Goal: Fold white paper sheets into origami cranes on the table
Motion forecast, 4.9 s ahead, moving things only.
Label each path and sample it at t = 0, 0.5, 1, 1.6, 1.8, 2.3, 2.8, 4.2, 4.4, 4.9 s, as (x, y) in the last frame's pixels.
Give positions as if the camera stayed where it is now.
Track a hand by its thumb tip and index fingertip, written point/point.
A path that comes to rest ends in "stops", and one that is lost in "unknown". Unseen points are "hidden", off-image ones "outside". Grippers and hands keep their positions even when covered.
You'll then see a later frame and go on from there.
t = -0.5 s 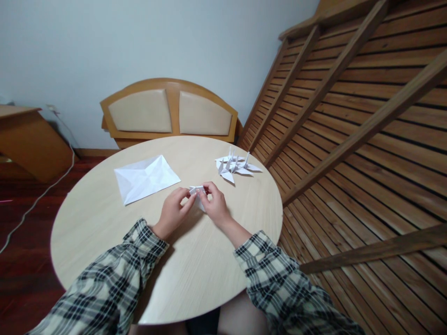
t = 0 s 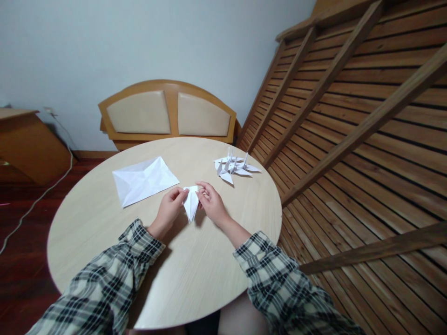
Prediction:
white origami paper crane: (191, 200) (185, 201) (202, 195) (190, 190) (188, 188) (189, 190) (191, 189) (193, 195) stops
left hand: (190, 190)/(187, 199) (184, 186)/(185, 197) (200, 203)/(198, 202) (186, 192)/(183, 194) (185, 193)/(182, 193) (184, 191)/(180, 194) (182, 190)/(177, 193) (192, 191)/(189, 196) stops
right hand: (196, 192)/(194, 185) (196, 198)/(194, 193) (207, 183)/(207, 186) (198, 198)/(196, 185) (197, 197)/(194, 189) (199, 193)/(198, 192) (205, 190)/(210, 180) (199, 191)/(201, 186) (197, 193)/(196, 190) (197, 197)/(193, 190)

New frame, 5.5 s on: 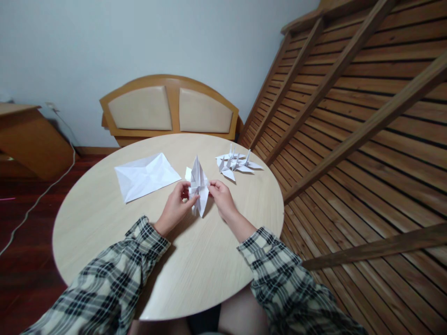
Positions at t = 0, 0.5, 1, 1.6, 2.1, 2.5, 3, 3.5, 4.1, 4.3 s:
white origami paper crane: (198, 187) (197, 185) (194, 187) (188, 193) (188, 201) (195, 190) (203, 191) (199, 196) (191, 194) (190, 193)
left hand: (199, 196)/(194, 187) (189, 189)/(193, 185) (187, 183)/(189, 188) (190, 190)/(190, 192) (199, 203)/(199, 208) unknown
right hand: (206, 186)/(205, 185) (203, 188)/(202, 185) (196, 193)/(200, 193) (205, 191)/(200, 180) (203, 188)/(201, 184) (213, 179)/(216, 183) (211, 182)/(214, 185) (208, 186)/(207, 184) (197, 201)/(195, 197) (199, 198)/(196, 201)

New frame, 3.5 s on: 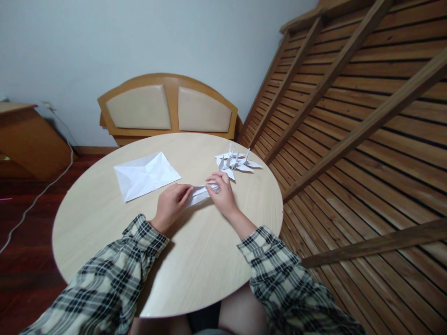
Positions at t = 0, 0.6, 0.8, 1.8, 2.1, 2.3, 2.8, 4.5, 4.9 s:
white origami paper crane: (199, 195) (191, 192) (190, 192) (196, 188) (194, 188) (192, 188) (190, 184) (175, 186) (177, 180)
left hand: (193, 192)/(195, 190) (186, 184)/(185, 193) (184, 184)/(183, 191) (189, 190)/(193, 185) (185, 189)/(187, 183) (183, 183)/(184, 182) (177, 179)/(177, 181) unknown
right hand: (208, 184)/(207, 182) (197, 200)/(194, 196) (199, 197)/(196, 200) (212, 188)/(207, 189) (210, 190)/(206, 193) (205, 190)/(203, 188) (205, 193)/(204, 172) (198, 189)/(200, 194) (202, 186)/(203, 191)

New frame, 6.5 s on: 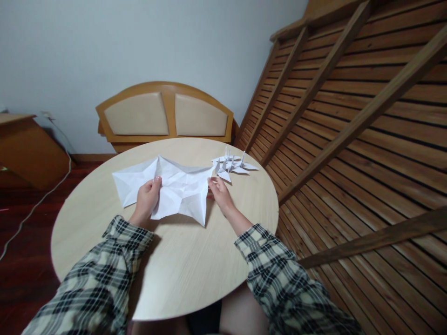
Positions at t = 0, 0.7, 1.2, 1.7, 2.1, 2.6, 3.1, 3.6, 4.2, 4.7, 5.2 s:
white origami paper crane: (182, 192) (183, 193) (148, 184) (146, 189) stops
white origami paper crane: (222, 171) (222, 171) (222, 170) (196, 177) (181, 187) (189, 195) (193, 203) (192, 195) (188, 192) (185, 187) (187, 190)
left hand: (160, 179)/(162, 189) (160, 176)/(162, 186) (126, 185)/(111, 177) (181, 185)/(179, 179) (181, 186)/(184, 187) (186, 194)/(189, 198) (195, 204)/(197, 205) (194, 200)/(194, 193) (190, 197)/(193, 193) (186, 193)/(183, 186) (190, 194)/(191, 192)
right hand: (210, 179)/(210, 181) (212, 180)/(208, 186) (227, 183)/(224, 170) (208, 185)/(202, 181) (193, 194)/(186, 184) (202, 185)/(195, 180) (205, 181)/(204, 186) (212, 175)/(208, 180) (194, 191)/(195, 192) (194, 193)/(193, 188) (195, 190)/(193, 188)

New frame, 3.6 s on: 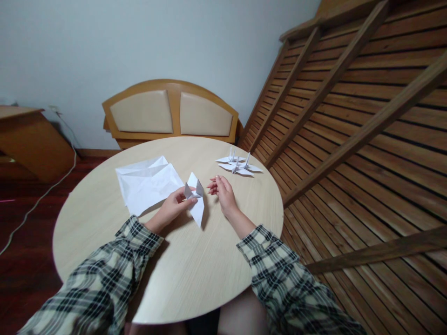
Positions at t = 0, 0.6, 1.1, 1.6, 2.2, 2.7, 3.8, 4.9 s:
white origami paper crane: (196, 196) (192, 193) (189, 187) (191, 191) (193, 189) stops
left hand: (197, 200)/(197, 193) (193, 198)/(196, 193) (190, 193)/(187, 186) (193, 194)/(194, 192) (193, 195)/(192, 197) (189, 188)/(189, 192) (194, 196)/(195, 193) (192, 188)/(194, 193)
right hand: (217, 176)/(211, 180) (197, 192)/(198, 192) (197, 193)/(196, 188) (199, 191)/(196, 188) (202, 191)/(202, 191) (198, 195)/(200, 195) (197, 197)/(195, 182) (198, 193)/(197, 185)

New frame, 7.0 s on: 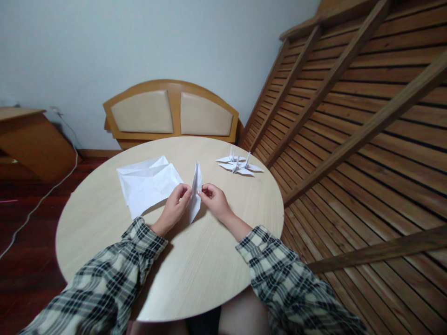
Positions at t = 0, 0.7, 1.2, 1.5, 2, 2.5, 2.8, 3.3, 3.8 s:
right hand: (197, 192)/(199, 193) (196, 195)/(197, 192) (201, 195)/(200, 183) (200, 192)/(198, 188) (197, 191)/(199, 191) stops

